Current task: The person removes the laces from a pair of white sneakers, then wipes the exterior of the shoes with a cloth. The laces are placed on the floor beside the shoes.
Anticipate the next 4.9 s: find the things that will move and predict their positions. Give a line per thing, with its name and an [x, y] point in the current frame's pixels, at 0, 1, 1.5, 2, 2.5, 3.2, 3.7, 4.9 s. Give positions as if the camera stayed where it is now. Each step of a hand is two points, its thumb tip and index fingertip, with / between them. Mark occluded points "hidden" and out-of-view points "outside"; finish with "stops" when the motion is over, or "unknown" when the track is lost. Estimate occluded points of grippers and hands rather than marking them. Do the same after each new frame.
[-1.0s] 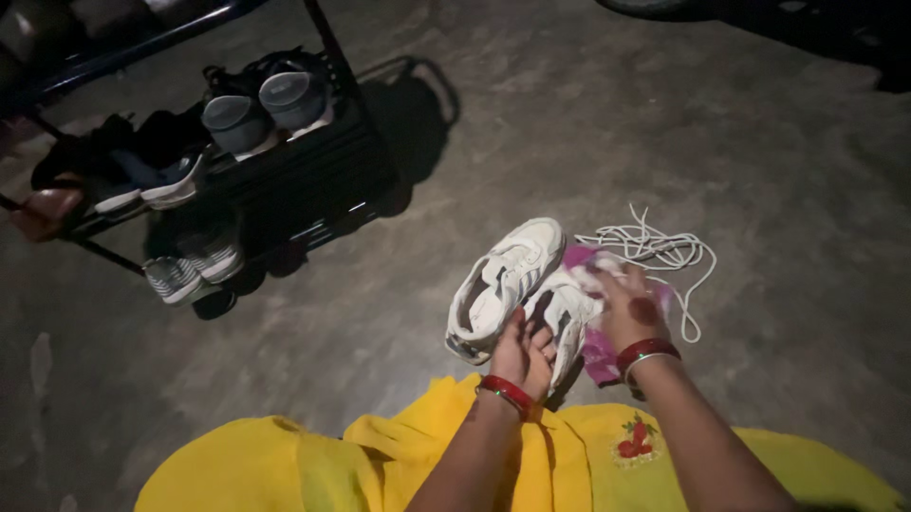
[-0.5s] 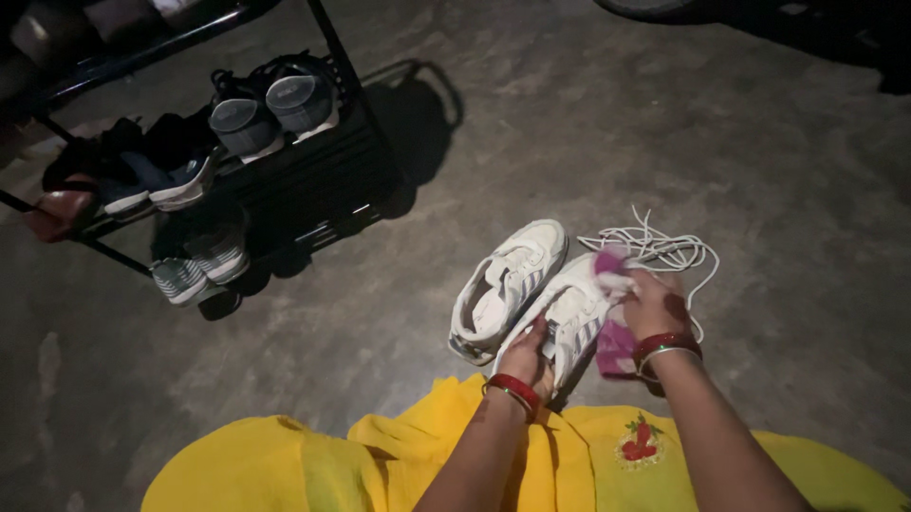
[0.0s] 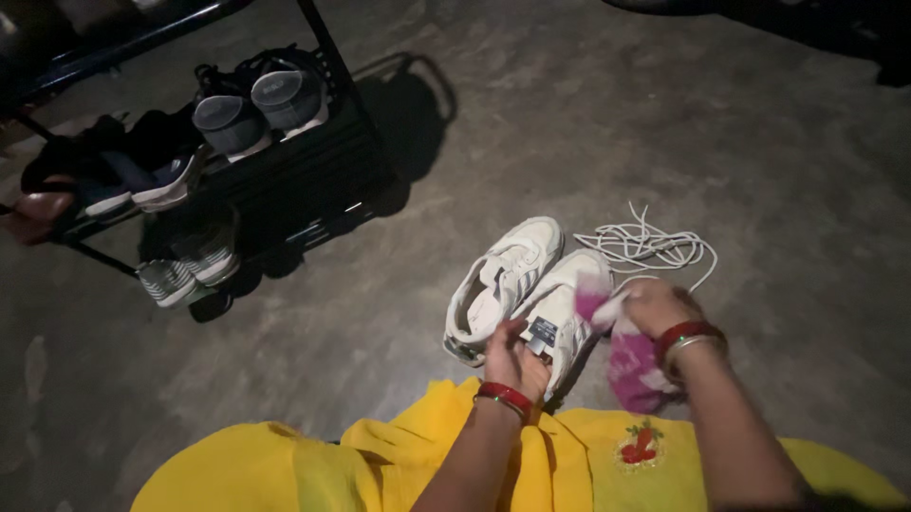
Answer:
white sneaker: [503, 283] [503, 283] [503, 283] [503, 283] [512, 278] [516, 276] [517, 274] [514, 298]
white sneaker: [561, 320] [555, 317] [561, 335] [558, 326] [550, 359] stops
pink and white patterned cloth: [626, 338] [626, 301] [606, 267] [591, 294] [583, 284] [545, 283] [542, 287] [592, 298]
left hand: [513, 317]/[531, 310] [514, 321]/[533, 310] [530, 336]/[546, 329] [516, 326]/[534, 320] [503, 282]/[491, 283] [490, 304]/[502, 299] [495, 311]/[507, 299] [487, 308]/[502, 302]
right hand: [628, 307]/[620, 299] [631, 299]/[612, 270] [622, 290]/[600, 257] [611, 308]/[592, 285] [601, 298]/[585, 261] [553, 321]/[514, 291] [546, 324]/[513, 295] [615, 309]/[594, 281]

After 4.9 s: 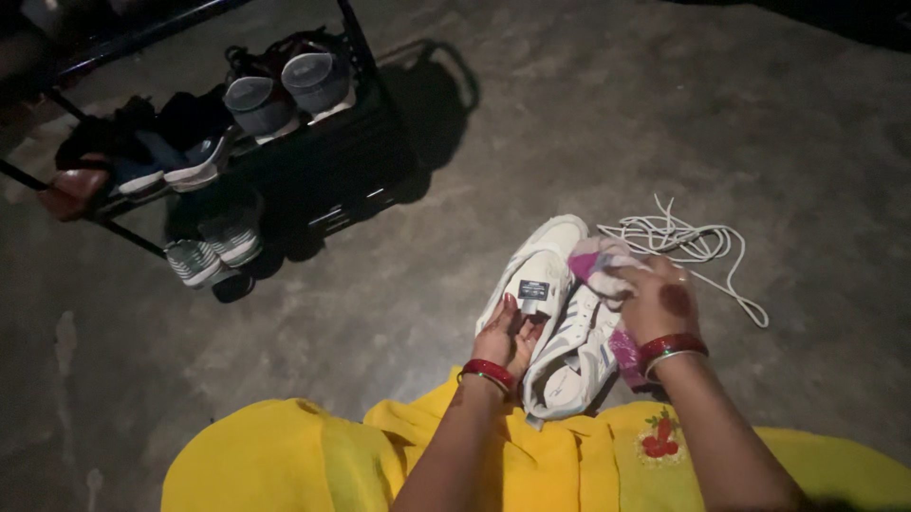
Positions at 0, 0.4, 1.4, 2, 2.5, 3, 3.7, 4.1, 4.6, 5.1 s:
white sneaker: [578, 348] [578, 348] [584, 345] [582, 329] [585, 321] [592, 316] [596, 315] stops
pink and white patterned cloth: [615, 284] [654, 331] [819, 357] stops
white shoelace: [680, 245] [680, 245] [665, 253] [659, 245] [662, 239] [665, 237] [669, 234] stops
left hand: [505, 297]/[520, 290] [509, 296]/[518, 283] [576, 312]/[579, 299] [580, 331]/[578, 319] [596, 339]/[584, 322] [605, 338]/[594, 318] [605, 312]/[604, 308] [600, 305]/[596, 307] [590, 305]/[593, 301] [555, 283]/[563, 279]
right hand: [637, 297]/[614, 269] [668, 311]/[668, 310] [683, 289]/[678, 280] [628, 303]/[622, 296] [629, 309]/[627, 308] [624, 310]/[631, 303] [621, 312]/[620, 305] [617, 314]/[619, 301] [597, 313]/[623, 318] [602, 307]/[620, 326]

